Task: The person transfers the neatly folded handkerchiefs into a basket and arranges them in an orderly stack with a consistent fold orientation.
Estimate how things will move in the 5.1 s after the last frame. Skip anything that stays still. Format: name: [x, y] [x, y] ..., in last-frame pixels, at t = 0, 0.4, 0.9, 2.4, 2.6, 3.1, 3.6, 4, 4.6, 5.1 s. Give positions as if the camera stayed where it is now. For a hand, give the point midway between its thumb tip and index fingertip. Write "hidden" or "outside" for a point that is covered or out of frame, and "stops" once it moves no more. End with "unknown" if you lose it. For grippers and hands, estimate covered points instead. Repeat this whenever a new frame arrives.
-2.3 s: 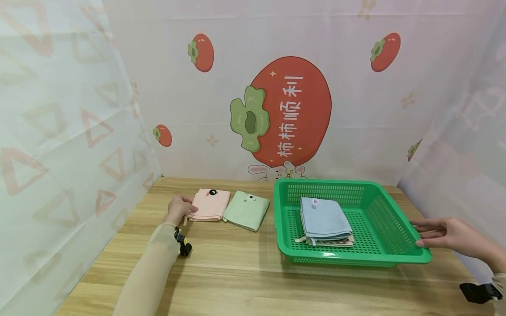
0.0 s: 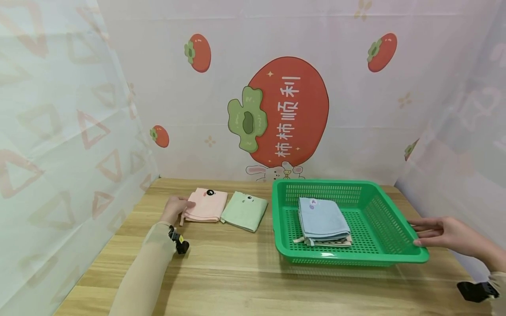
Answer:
folded pink handkerchief: [206, 205] [205, 204] [203, 202] [201, 199] [201, 199] [200, 196] [200, 194] [201, 191] [203, 189] [205, 187]
left hand: [190, 204] [189, 202] [190, 197] [188, 192] [188, 191] [187, 189] [188, 186] [189, 184] [191, 183] [193, 180]

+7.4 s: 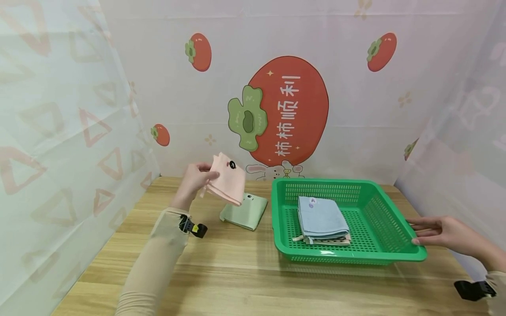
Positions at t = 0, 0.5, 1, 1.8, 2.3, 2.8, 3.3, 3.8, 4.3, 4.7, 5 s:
folded pink handkerchief: [228, 179] [234, 179] [242, 178] [253, 177] [262, 178] [270, 179] [276, 179] [282, 180] [289, 180] [294, 181] [298, 181]
left hand: [217, 172] [224, 172] [231, 171] [242, 170] [251, 169] [260, 170] [267, 171] [274, 170] [281, 170] [286, 170] [292, 171]

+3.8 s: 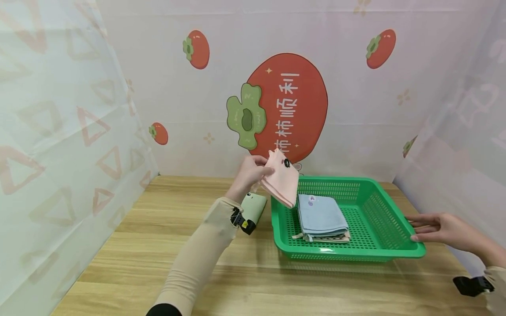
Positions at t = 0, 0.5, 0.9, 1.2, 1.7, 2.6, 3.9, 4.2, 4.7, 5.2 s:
folded pink handkerchief: [281, 178] [288, 178] [293, 179] [298, 179] [304, 182] [315, 188] [328, 203] [327, 204] [326, 208] [324, 210]
left hand: [273, 169] [280, 168] [286, 168] [291, 169] [296, 173] [308, 180] [321, 194] [321, 196] [316, 199] [313, 201]

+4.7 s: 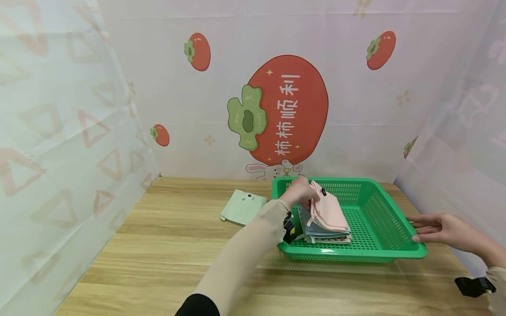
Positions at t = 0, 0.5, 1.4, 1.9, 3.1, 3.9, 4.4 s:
left hand: [317, 199] [314, 202] [309, 196] [307, 194] [286, 180] [271, 185] [263, 189]

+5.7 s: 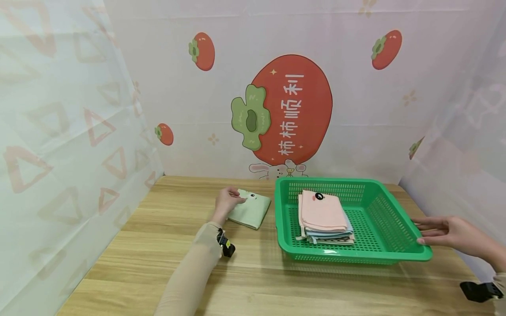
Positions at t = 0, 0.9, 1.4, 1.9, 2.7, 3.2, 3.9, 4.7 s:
left hand: [242, 198] [233, 204] [233, 206] [233, 208] [234, 209] [233, 206] stops

